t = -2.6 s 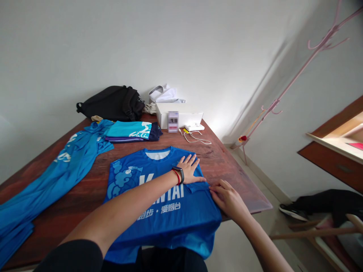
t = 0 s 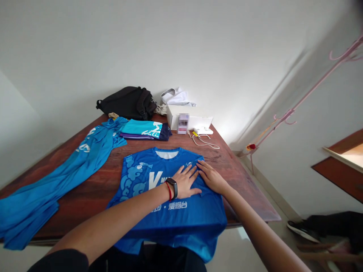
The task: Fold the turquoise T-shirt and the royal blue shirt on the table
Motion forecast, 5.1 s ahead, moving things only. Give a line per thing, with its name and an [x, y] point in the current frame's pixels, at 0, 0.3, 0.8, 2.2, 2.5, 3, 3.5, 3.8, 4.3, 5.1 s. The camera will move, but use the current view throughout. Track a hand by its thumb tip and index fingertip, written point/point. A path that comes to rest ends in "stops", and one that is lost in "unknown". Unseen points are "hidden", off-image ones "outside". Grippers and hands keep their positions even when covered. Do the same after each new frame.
left hand: [203, 192]/[200, 171] [204, 211]/[208, 189] [205, 225]/[208, 199] [128, 221]/[135, 215] [194, 236]/[186, 239] [200, 209]/[195, 218] [200, 205]/[194, 211] [198, 203]/[194, 210] [200, 221]/[189, 224] [179, 184]/[178, 191]
right hand: [200, 171]/[196, 164] [200, 170]/[197, 160] [202, 173]/[200, 161] [215, 229]/[223, 243] [206, 209]/[213, 225] [200, 204]/[203, 213] [201, 224]/[199, 201] [199, 219]/[196, 198] [190, 199]/[190, 194] [183, 213]/[180, 187]

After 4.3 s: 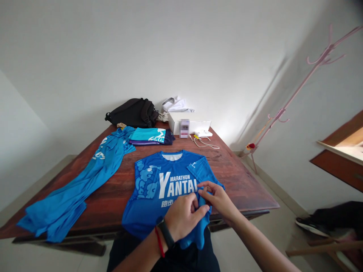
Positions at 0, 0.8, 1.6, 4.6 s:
royal blue Yantai marathon T-shirt: [172, 196] [171, 196] [169, 197] [178, 190]
left hand: [207, 206]/[198, 210] [187, 178]/[187, 185] [184, 185]/[186, 179] unknown
right hand: [198, 190]/[197, 188] [193, 199]/[188, 181] [186, 182]/[186, 180] [214, 156]/[215, 159]

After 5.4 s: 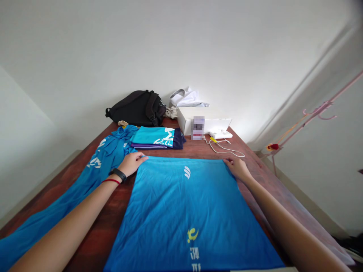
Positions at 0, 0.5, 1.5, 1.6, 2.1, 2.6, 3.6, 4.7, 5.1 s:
royal blue Yantai marathon T-shirt: [188, 208] [188, 211] [188, 211] [188, 211] [188, 211] [189, 213] [193, 226] [187, 214] [185, 200]
left hand: [149, 158]/[146, 162] [186, 181]/[187, 166] [153, 184]/[153, 170] [147, 198]/[149, 179] outside/[137, 248] outside/[119, 271] outside [139, 158]/[141, 157] [142, 156]/[143, 153]
right hand: [225, 160]/[223, 161] [187, 178]/[185, 165] [224, 184]/[222, 171] [231, 197]/[226, 180] [276, 267]/[268, 252] outside/[270, 263] outside/[285, 268] [233, 160]/[230, 160] [221, 155]/[220, 153]

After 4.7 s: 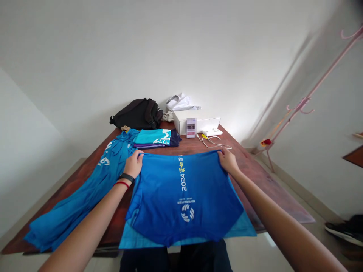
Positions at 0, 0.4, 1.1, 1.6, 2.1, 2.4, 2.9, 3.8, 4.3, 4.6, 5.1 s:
royal blue Yantai marathon T-shirt: [184, 196] [183, 188] [180, 186] [177, 190] [178, 191] [181, 189] [182, 196] [202, 205] [214, 201] [213, 193] [212, 191]
left hand: [142, 154]/[143, 154] [144, 154]/[144, 152] [125, 205]/[126, 204] [120, 225]/[126, 214] [118, 196]/[122, 188] [130, 172]/[141, 163] [128, 182]/[133, 183] [145, 191]/[149, 186] [176, 161]/[175, 164] [191, 150]/[189, 153] [195, 154]/[191, 151]
right hand: [220, 151]/[219, 152] [212, 149]/[212, 148] [143, 210]/[147, 203] [124, 239]/[133, 216] [137, 212]/[135, 211] [136, 212]/[134, 205] [169, 225]/[169, 227] [242, 222]/[238, 222] [264, 208]/[257, 208] [256, 185]/[251, 187] [246, 177]/[245, 180]

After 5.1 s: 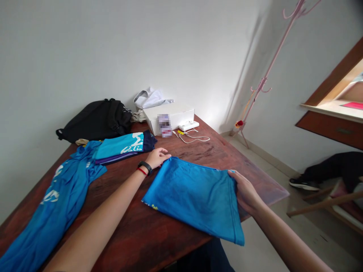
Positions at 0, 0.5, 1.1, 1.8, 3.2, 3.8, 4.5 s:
royal blue Yantai marathon T-shirt: [196, 195] [196, 196] [196, 196] [195, 192] [194, 192] [196, 191] [191, 184]
left hand: [172, 156]/[168, 154] [172, 162]/[171, 154] [174, 158]/[171, 155] [171, 155]/[171, 154] [182, 167]/[183, 158] [180, 156]/[175, 156] [168, 161]/[161, 161]
right hand: [226, 172]/[226, 174] [228, 172]/[229, 175] [228, 172]/[230, 176] [225, 172]/[233, 174] [201, 213]/[197, 188] [223, 174]/[222, 168] [214, 159]/[216, 159]

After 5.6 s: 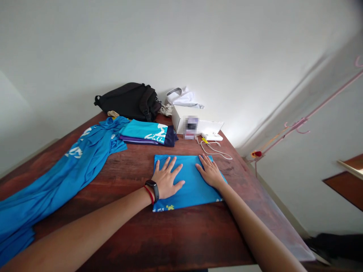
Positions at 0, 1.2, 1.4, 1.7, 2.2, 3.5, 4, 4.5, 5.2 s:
left hand: [184, 183]/[184, 165] [182, 180]/[182, 164] [181, 180]/[182, 164] [182, 181]/[181, 165] [183, 181]/[181, 165] [189, 190]/[191, 170] [188, 190]/[192, 174] [188, 187]/[188, 168] unknown

